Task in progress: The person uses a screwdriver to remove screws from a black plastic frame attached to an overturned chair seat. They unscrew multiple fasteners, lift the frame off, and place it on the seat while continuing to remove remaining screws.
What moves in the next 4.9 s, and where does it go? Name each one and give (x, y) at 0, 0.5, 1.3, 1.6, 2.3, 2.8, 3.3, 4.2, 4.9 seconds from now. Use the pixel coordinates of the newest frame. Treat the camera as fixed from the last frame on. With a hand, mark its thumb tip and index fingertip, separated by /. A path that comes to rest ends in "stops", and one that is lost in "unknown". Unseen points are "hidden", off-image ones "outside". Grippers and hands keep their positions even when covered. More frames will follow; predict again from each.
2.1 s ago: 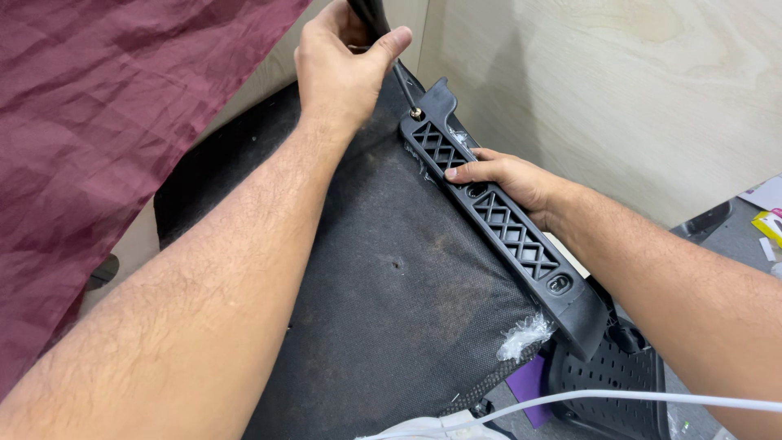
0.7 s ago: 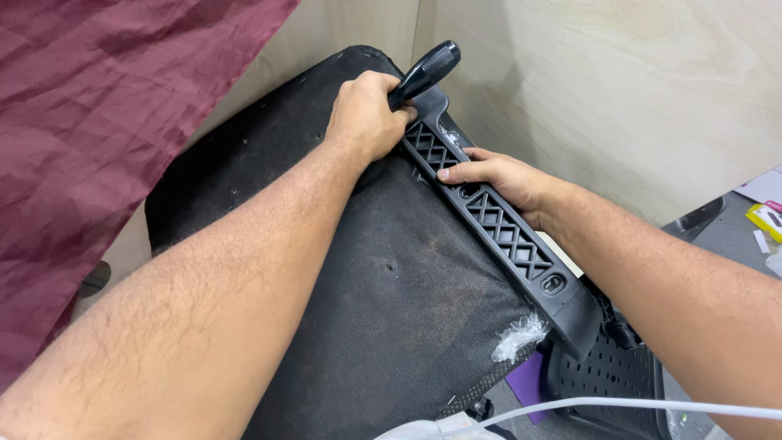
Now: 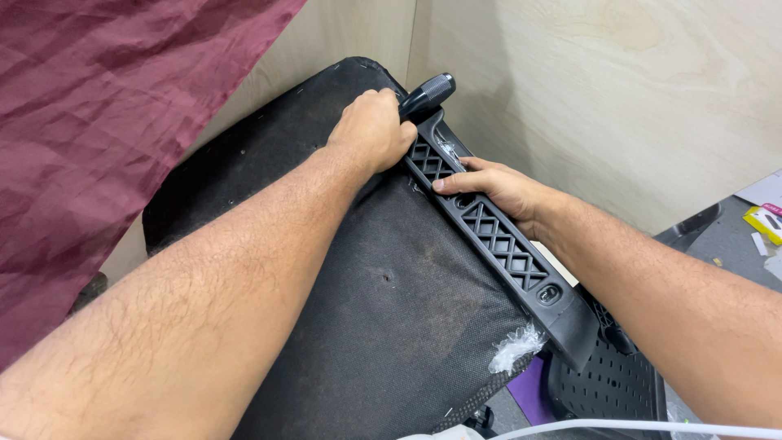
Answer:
black-handled screwdriver: (409, 108) (410, 102) (403, 92) (405, 94) (412, 105) (402, 99) (409, 112) (403, 113) (403, 95)
left hand: (405, 127)/(388, 110) (406, 124)/(386, 114) (409, 115)/(398, 126) (405, 118)/(392, 116) (406, 130)/(389, 117) (407, 121)/(383, 121) (405, 129)/(399, 115) (403, 129)/(397, 121) (411, 114)/(391, 121)

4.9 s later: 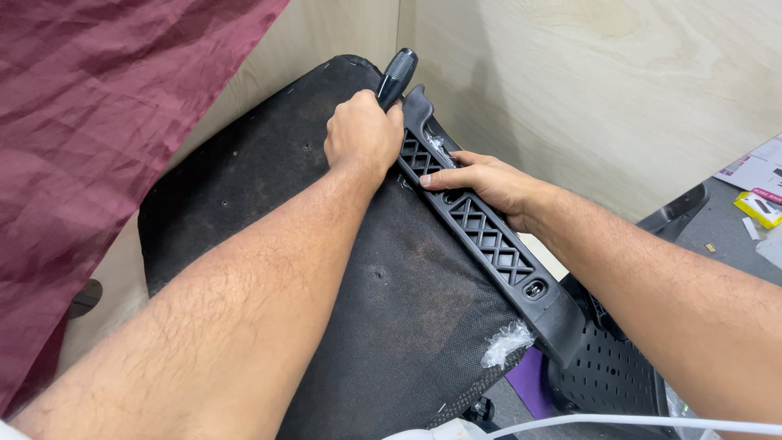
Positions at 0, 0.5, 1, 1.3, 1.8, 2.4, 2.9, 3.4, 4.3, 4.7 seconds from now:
black-handled screwdriver: (389, 90) (396, 103) (388, 101) (396, 104) (398, 103) (398, 104) (395, 99) (392, 98) (396, 103) (393, 94)
left hand: (398, 109)/(378, 117) (400, 117)/(382, 107) (394, 119)/(384, 112) (397, 122)/(380, 111) (398, 123)/(381, 107) (397, 124)/(381, 110) (400, 117)/(390, 98) (403, 116)/(375, 115) (398, 119)/(385, 111) (402, 110)/(384, 121)

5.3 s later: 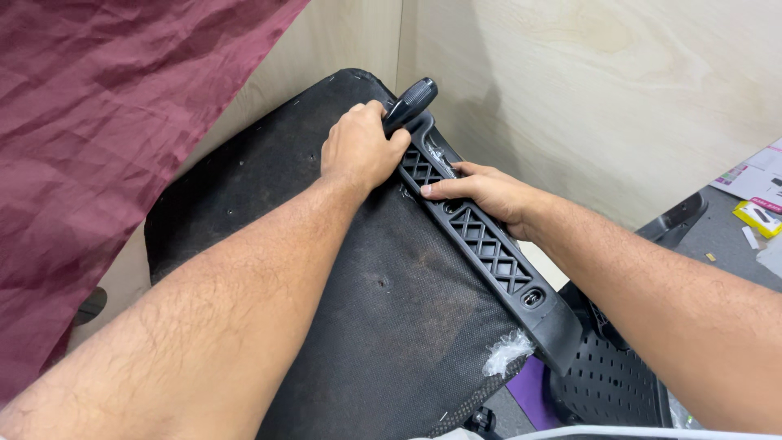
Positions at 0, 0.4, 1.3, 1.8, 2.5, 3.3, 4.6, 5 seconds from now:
black-handled screwdriver: (398, 114) (393, 109) (391, 105) (398, 113) (182, 263) (147, 394) (152, 368) (147, 360)
black chair seat: (345, 285) (345, 285) (345, 285) (345, 285) (345, 285) (345, 285) (307, 273) (310, 275)
left hand: (401, 134)/(383, 125) (405, 123)/(381, 122) (409, 126)/(387, 118) (401, 130)/(388, 123) (209, 258)/(205, 266) (169, 401)/(161, 409) (186, 343)/(186, 367) (187, 335)/(180, 358)
right hand: (426, 190)/(430, 187) (427, 192)/(432, 188) (428, 188)/(437, 183) (428, 189)/(436, 185) (430, 189)/(437, 184) (430, 187)/(436, 185) (414, 228)/(422, 180) (414, 237)/(415, 197)

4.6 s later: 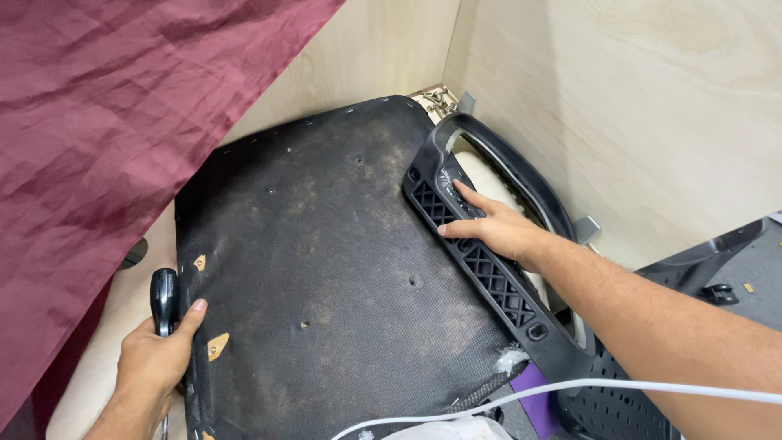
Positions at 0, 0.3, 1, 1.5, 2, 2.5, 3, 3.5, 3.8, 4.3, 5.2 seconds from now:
black-handled screwdriver: (164, 324) (160, 316) (168, 304) (198, 304) (191, 303) (203, 301) (136, 292) (237, 300) (251, 301) (272, 314) (355, 226)
black plastic armrest frame: (495, 238) (495, 244) (529, 235) (572, 229) (360, 261) (369, 262) (327, 270) (359, 257) (360, 258) (357, 273) (358, 271)
black chair seat: (340, 259) (341, 260) (338, 259) (342, 241) (337, 251) (311, 257) stops
left hand: (200, 306)/(195, 329) (202, 298)/(191, 320) (204, 284)/(198, 314) (228, 281)/(223, 306) (217, 280)/(216, 297) (226, 275)/(233, 295) (148, 261)/(161, 263) (274, 293)/(258, 287) (280, 302)/(266, 291) (292, 320)/(261, 303) (307, 253)/(308, 230)
right hand: (442, 232)/(456, 185) (439, 241)/(445, 201) (487, 174)/(483, 170) (547, 143)/(529, 110) (394, 318)/(387, 268) (398, 331)/(373, 307) (381, 240)/(367, 226) (443, 182)/(421, 190) (413, 219)/(420, 178) (434, 258)/(432, 186) (351, 200)/(355, 187)

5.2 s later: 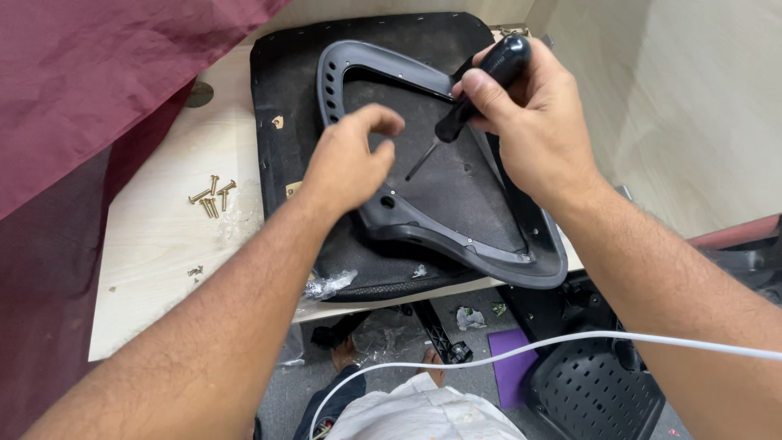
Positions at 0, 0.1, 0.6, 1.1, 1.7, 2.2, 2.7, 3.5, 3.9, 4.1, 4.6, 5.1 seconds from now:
black-handled screwdriver: (464, 108) (461, 114) (440, 119) (432, 121) (436, 118) (434, 118) (419, 120) (429, 119) (424, 112) (423, 115) (416, 116) (439, 110)
left hand: (395, 141)/(402, 119) (387, 182)/(393, 164) (387, 194)/(390, 183) (388, 194)/(390, 181) (379, 188)/(386, 173) (378, 190)/(387, 176) (377, 189)/(386, 175) (388, 136)/(399, 97) (435, 135)/(424, 109) (440, 142)/(418, 121) (421, 145)/(412, 118) (449, 139)/(444, 115)
right hand: (473, 76)/(477, 66) (463, 85)/(470, 77) (437, 93)/(447, 87) (418, 101)/(444, 94) (425, 90)/(454, 77) (431, 101)/(438, 44) (420, 102)/(405, 62) (434, 84)/(421, 44) (424, 88)/(410, 53) (416, 81)/(429, 50) (408, 83)/(412, 45) (448, 79)/(437, 36)

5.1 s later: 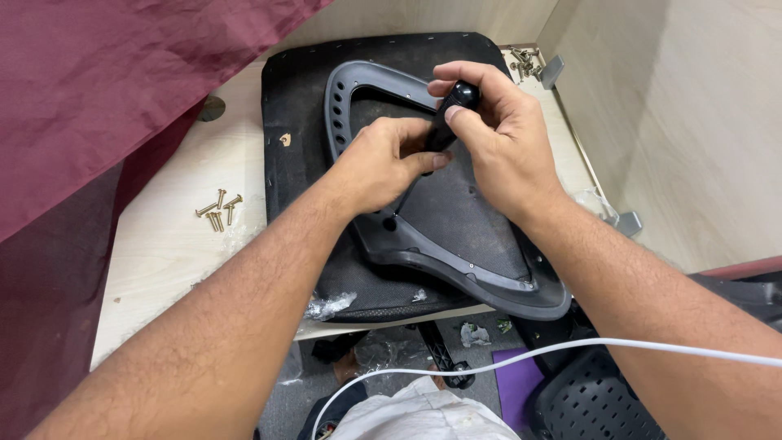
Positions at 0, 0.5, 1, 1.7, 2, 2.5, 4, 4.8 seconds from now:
black-handled screwdriver: (439, 137) (433, 140) (420, 134) (424, 135) (418, 137) (434, 129) (419, 140) (433, 132)
left hand: (448, 164)/(444, 141) (442, 174)/(422, 155) (432, 169)/(405, 149) (441, 170)/(413, 147) (440, 167)/(410, 145) (458, 156)/(446, 132) (432, 174)/(408, 149) (430, 158)/(427, 137)
right hand: (446, 108)/(436, 67) (443, 117)/(441, 78) (432, 105)/(440, 60) (430, 99)/(427, 75) (426, 109)/(421, 82) (445, 100)/(438, 63) (422, 119)/(425, 43) (428, 116)/(433, 41)

